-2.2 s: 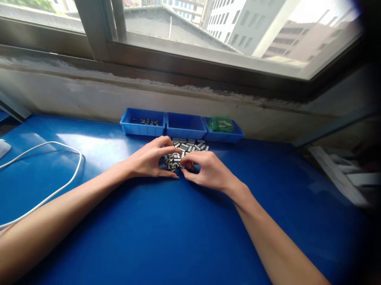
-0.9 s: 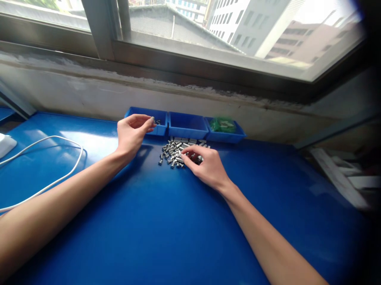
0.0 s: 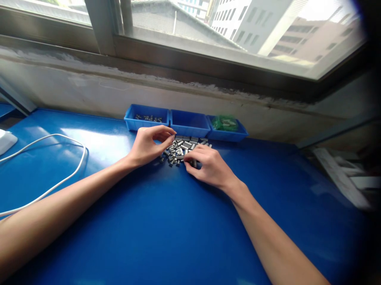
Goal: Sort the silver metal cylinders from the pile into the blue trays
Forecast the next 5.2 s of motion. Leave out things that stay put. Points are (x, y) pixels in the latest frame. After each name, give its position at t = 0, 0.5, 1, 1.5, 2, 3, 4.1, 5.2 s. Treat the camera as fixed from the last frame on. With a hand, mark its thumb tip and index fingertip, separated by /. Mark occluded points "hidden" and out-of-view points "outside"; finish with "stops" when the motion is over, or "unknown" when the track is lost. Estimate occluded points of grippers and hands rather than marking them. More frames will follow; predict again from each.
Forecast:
small silver metal cylinder: hidden hidden (181, 160) (185, 152) (185, 144) (159, 119) hidden hidden
small silver metal cylinder: hidden hidden hidden hidden hidden hidden (178, 157) (183, 150)
left hand: (176, 139)/(176, 135) (177, 140)/(177, 137) (176, 140)/(176, 138) (176, 142)/(178, 139) (183, 153)/(185, 147) (162, 117)/(157, 119) (180, 137)/(174, 135) (186, 154)/(185, 148)
right hand: (188, 161)/(185, 163) (188, 162)/(187, 165) (185, 162)/(180, 164) (186, 152)/(189, 149) (189, 144)/(192, 141) (178, 162)/(175, 159) (182, 158)/(178, 160) (185, 149)/(193, 146)

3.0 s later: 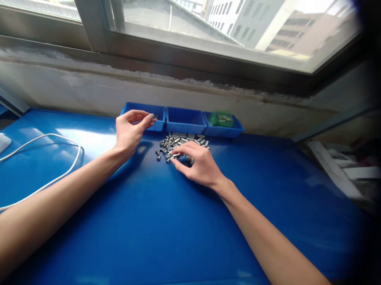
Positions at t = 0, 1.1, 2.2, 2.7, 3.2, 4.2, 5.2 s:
small silver metal cylinder: hidden (174, 154) (179, 146) (151, 117) hidden hidden hidden
small silver metal cylinder: hidden hidden hidden hidden hidden (178, 156) (171, 145)
left hand: (157, 114)/(152, 116) (175, 134)/(170, 132) (182, 150)/(181, 145) (155, 115)/(149, 119) (160, 127)/(160, 127) (163, 142)/(169, 140) (168, 147)/(171, 146)
right hand: (174, 158)/(172, 156) (178, 155)/(174, 157) (180, 145)/(189, 142) (174, 165)/(174, 161) (178, 161)/(173, 162) (182, 159)/(176, 157) (169, 147)/(173, 145)

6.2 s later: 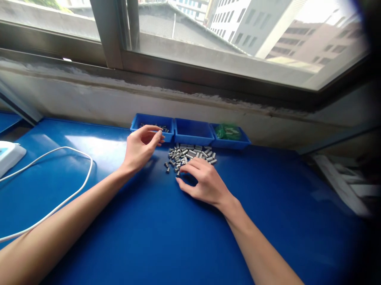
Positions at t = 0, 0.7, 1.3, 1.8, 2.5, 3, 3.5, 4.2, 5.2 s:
small silver metal cylinder: hidden (180, 171) (183, 161) (177, 155) hidden hidden hidden hidden hidden
small silver metal cylinder: hidden hidden hidden hidden (167, 170) (168, 166) (173, 150) hidden hidden
left hand: (164, 133)/(162, 131) (171, 154)/(172, 151) (180, 164)/(184, 159) (178, 157)/(177, 156) (169, 160)/(173, 157) (168, 168)/(171, 167) (174, 150)/(171, 146) (170, 150)/(170, 146) (178, 162)/(181, 156)
right hand: (179, 176)/(179, 173) (183, 172)/(179, 172) (183, 163)/(189, 155) (181, 162)/(185, 153) (185, 162)/(182, 160) (182, 163)/(180, 159) (185, 163)/(181, 161) stops

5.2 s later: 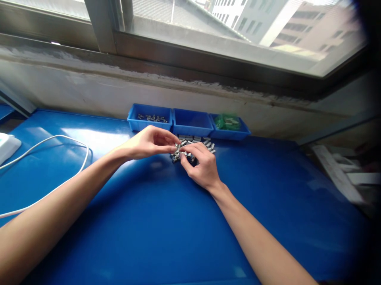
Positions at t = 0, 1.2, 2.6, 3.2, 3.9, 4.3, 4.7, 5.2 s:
small silver metal cylinder: (177, 147) hidden (151, 115) hidden hidden hidden hidden hidden
small silver metal cylinder: hidden hidden hidden hidden hidden (173, 140) (175, 138) (159, 119)
left hand: (177, 152)/(180, 146) (167, 138)/(174, 135) (155, 111)/(151, 111) (170, 133)/(170, 130) (163, 143)/(166, 142) (175, 143)/(175, 135) (177, 139)/(173, 135) (163, 120)/(160, 122)

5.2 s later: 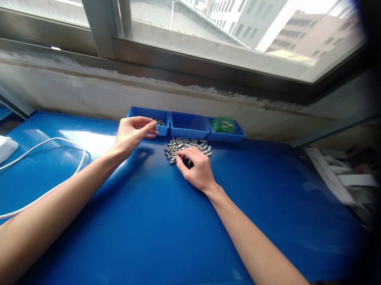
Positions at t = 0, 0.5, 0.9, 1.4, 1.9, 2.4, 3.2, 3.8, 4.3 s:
small silver metal cylinder: hidden hidden (164, 145) (166, 140) (146, 114) hidden hidden hidden hidden
small silver metal cylinder: hidden hidden hidden hidden hidden hidden (168, 142) (158, 122) hidden
left hand: (159, 123)/(157, 124) (164, 152)/(170, 152) (166, 146)/(168, 139) (168, 138)/(165, 135) (148, 114)/(144, 110) (167, 154)/(172, 150) (169, 144)/(169, 141) (159, 122)/(156, 122) (163, 124)/(161, 126)

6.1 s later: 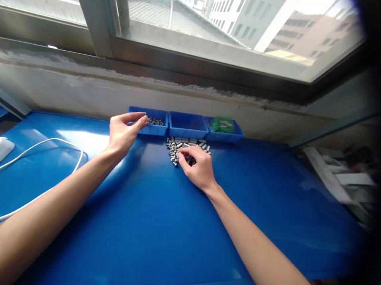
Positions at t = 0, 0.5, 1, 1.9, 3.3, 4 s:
small silver metal cylinder: hidden hidden hidden (169, 152) (171, 138) (161, 124)
left hand: (151, 116)/(149, 114) (172, 164)/(174, 158) (170, 159)/(171, 156) (168, 152)/(172, 153) (175, 139)/(169, 144) (163, 127)/(162, 125)

